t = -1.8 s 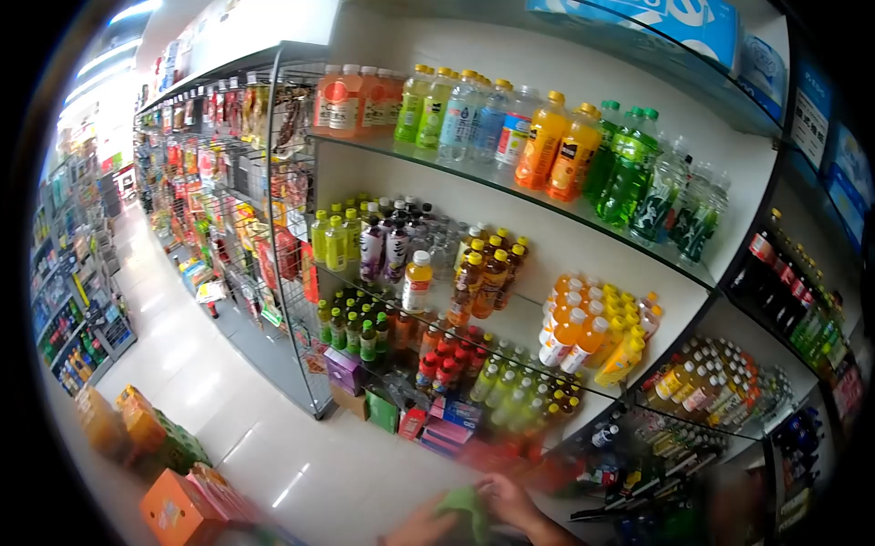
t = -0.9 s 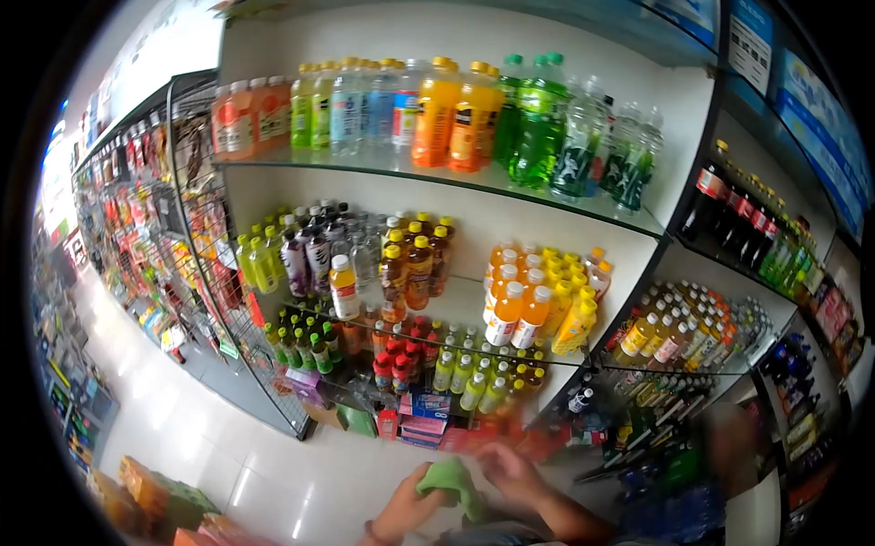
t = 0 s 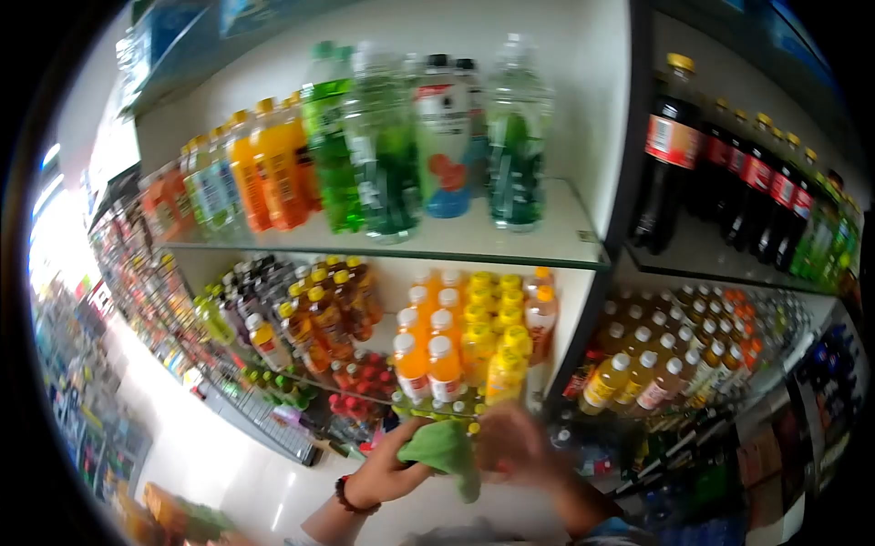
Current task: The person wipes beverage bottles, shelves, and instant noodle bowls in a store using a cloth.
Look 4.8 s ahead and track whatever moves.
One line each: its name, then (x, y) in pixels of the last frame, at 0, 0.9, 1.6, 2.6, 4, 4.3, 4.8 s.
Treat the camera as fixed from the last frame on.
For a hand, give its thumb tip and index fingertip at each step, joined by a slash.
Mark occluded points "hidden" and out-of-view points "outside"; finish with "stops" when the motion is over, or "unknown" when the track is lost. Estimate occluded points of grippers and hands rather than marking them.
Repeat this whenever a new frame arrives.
green cloth: (444, 452) (549, 261) (543, 253) (541, 255) (236, 266) (260, 273) (225, 285)
left hand: (437, 460)/(443, 427) (310, 282)/(290, 236) (306, 259)/(303, 230) (309, 266)/(295, 233) (304, 274)/(289, 241) (283, 292)/(281, 261) (196, 270)/(184, 240)
right hand: (488, 447)/(485, 423) (573, 243)/(570, 217) (535, 238)/(553, 228) (543, 241)/(553, 242) (244, 279)/(226, 242) (259, 281)/(258, 243) (216, 274)/(218, 249)

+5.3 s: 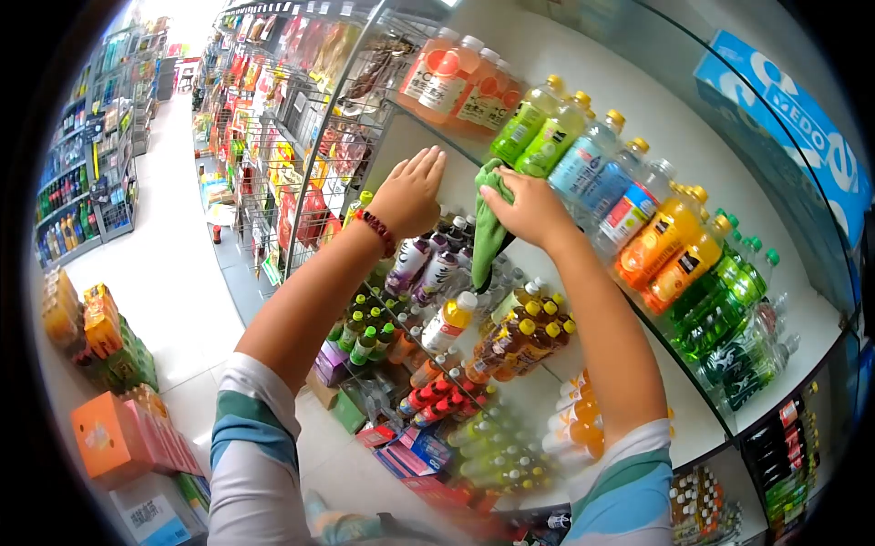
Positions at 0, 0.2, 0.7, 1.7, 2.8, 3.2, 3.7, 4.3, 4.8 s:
green cloth: (491, 216) (457, 190) (444, 162) (443, 457) (528, 390) stops
left hand: (428, 197)/(440, 155) (364, 231)/(372, 191) (284, 452)/(281, 438) (318, 453)/(328, 449) (502, 414)/(516, 411) (482, 416)/(506, 418) (427, 339)/(443, 341) (408, 222)/(434, 236) (387, 257)/(422, 275)
right hand: (487, 188)/(497, 174) (455, 155)/(469, 161) (427, 146)/(432, 138) (452, 446)/(465, 437) (523, 389)/(538, 382) (524, 389)/(539, 383) (524, 388)/(536, 385) (521, 389)/(530, 389) (519, 389)/(528, 392)

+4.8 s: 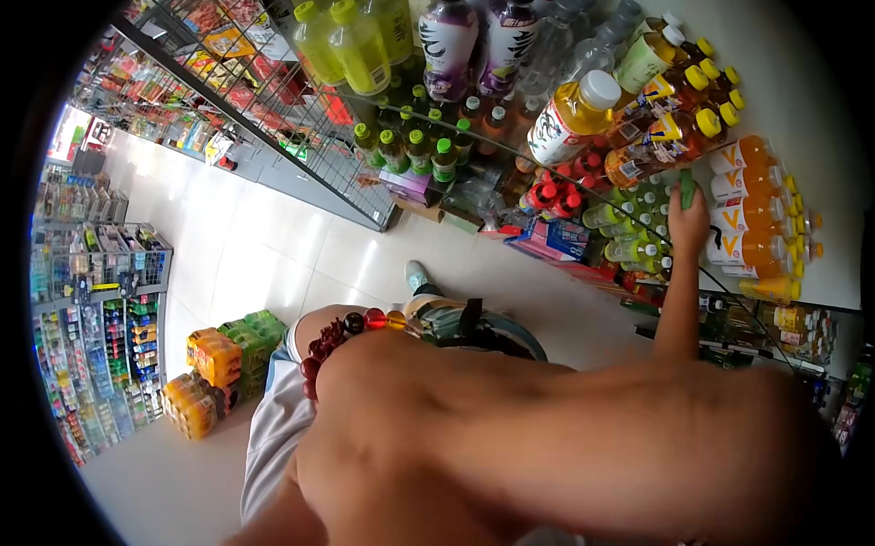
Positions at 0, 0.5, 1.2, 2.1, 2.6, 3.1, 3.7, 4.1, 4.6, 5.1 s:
green cloth: (686, 188) (687, 188) (670, 207) (668, 193) (687, 153) (660, 213) (690, 157) (687, 158) (674, 220) (677, 191)
right hand: (677, 185)/(686, 184) (677, 185)/(684, 182) (666, 206)/(678, 194) (663, 200)/(680, 186) (685, 155)/(696, 149) (653, 225)/(669, 206) (684, 160)/(692, 157) (680, 162)/(688, 154) (671, 223)/(682, 208) (675, 191)/(683, 180)

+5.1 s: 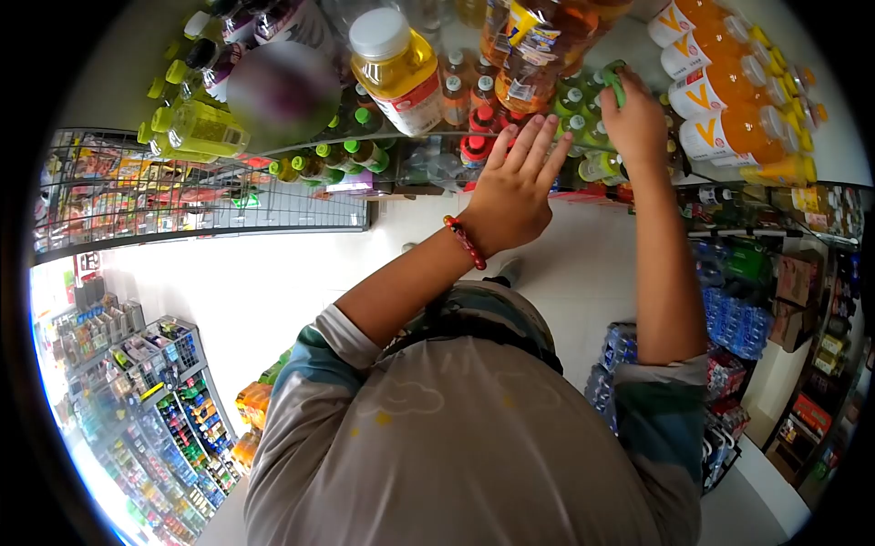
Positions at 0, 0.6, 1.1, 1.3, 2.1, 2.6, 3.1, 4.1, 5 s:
green cloth: (614, 86) (614, 84) (612, 85) (614, 85) (613, 85) (614, 89) (614, 88) (631, 96) (451, 334)
purple and white grape soda bottle with black cap: (267, 85) (267, 85) (267, 85) (267, 85) (260, 84) (258, 276) (287, 294) (298, 296) (341, 273)
yellow tea bottle with white cap: (398, 75) (398, 75) (432, 53) (435, 47) (436, 59) stops
left hand: (543, 197)/(567, 137) (390, 136)/(354, 102) (446, 108)/(395, 91) (453, 104)/(399, 85) (279, 98)/(244, 94) (200, 311)/(264, 236) (224, 311)/(288, 268) (248, 307)/(313, 264) (241, 240)/(373, 232)
right hand: (609, 88)/(617, 70) (608, 84)/(619, 66) (609, 86)/(621, 69) (607, 86)/(620, 68) (606, 89)/(617, 70) (606, 86)/(618, 70) (606, 89)/(620, 75) (621, 92)/(631, 86) (447, 355)/(452, 301)

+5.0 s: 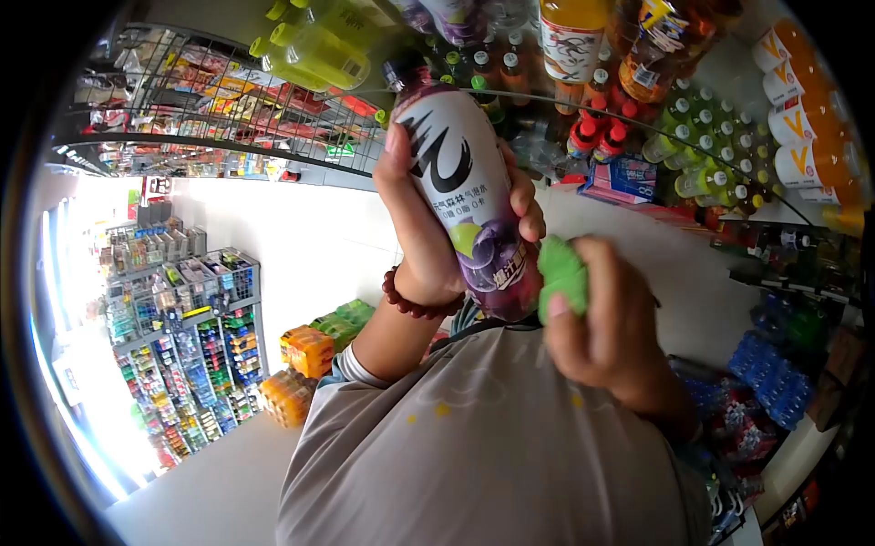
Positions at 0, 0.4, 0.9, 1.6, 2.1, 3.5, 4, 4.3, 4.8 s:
green cloth: (561, 278) (568, 302) (578, 334) (688, 306) (734, 329) (731, 283) (676, 337) (701, 324) (663, 357)
purple and white grape soda bottle with black cap: (461, 191) (491, 199) (536, 230) (675, 244) (698, 311) (674, 313) (644, 289) (656, 319) (627, 310)
left hand: (370, 126)/(509, 152) (371, 128)/(516, 127) (427, 168)/(547, 157) (673, 195)/(684, 208) (701, 287)/(700, 267) (640, 257)/(689, 284) (632, 260)/(650, 246) (639, 298)/(655, 279) (623, 292)/(626, 282)
right hand: (551, 300)/(569, 243) (544, 331)/(576, 281) (570, 357)/(589, 319) (675, 329)/(696, 296) (725, 338)/(752, 313) (721, 298)/(746, 273) (650, 422)/(652, 408) (687, 353)/(706, 334) (649, 405)/(646, 398)

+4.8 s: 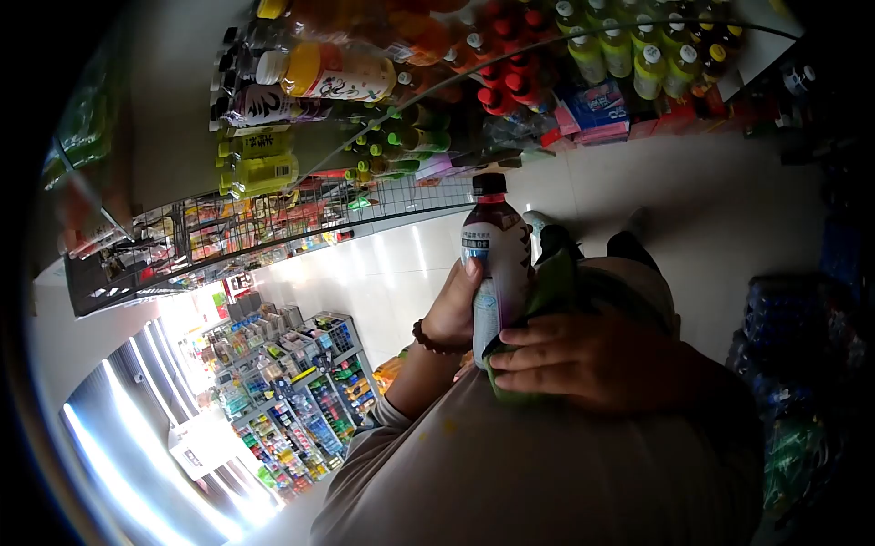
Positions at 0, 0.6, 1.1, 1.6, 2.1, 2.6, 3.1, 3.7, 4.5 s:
green cloth: (540, 314) (479, 278) (342, 227) (314, 269) (321, 263) (284, 234) (305, 242) hidden hidden
purple and white grape soda bottle with black cap: (495, 270) (463, 261) (395, 266) (370, 251) (331, 236) (333, 246) (345, 274) (283, 267) (347, 297)
left hand: (455, 259)/(513, 238) (420, 245)/(472, 211) (368, 268)/(411, 234) (336, 232)/(374, 210) (299, 229)/(331, 196) (354, 267)/(309, 199) (361, 311)/(321, 201) (312, 290)/(255, 233) (366, 307)/(322, 263)
right hand: (547, 376)/(500, 369) (492, 344)/(443, 325) (369, 242)/(315, 223) (336, 291)/(302, 283) (345, 315)/(312, 316) (300, 251)/(274, 245) (293, 194)/(290, 217) (373, 221)/(363, 224) (381, 262)/(380, 273)

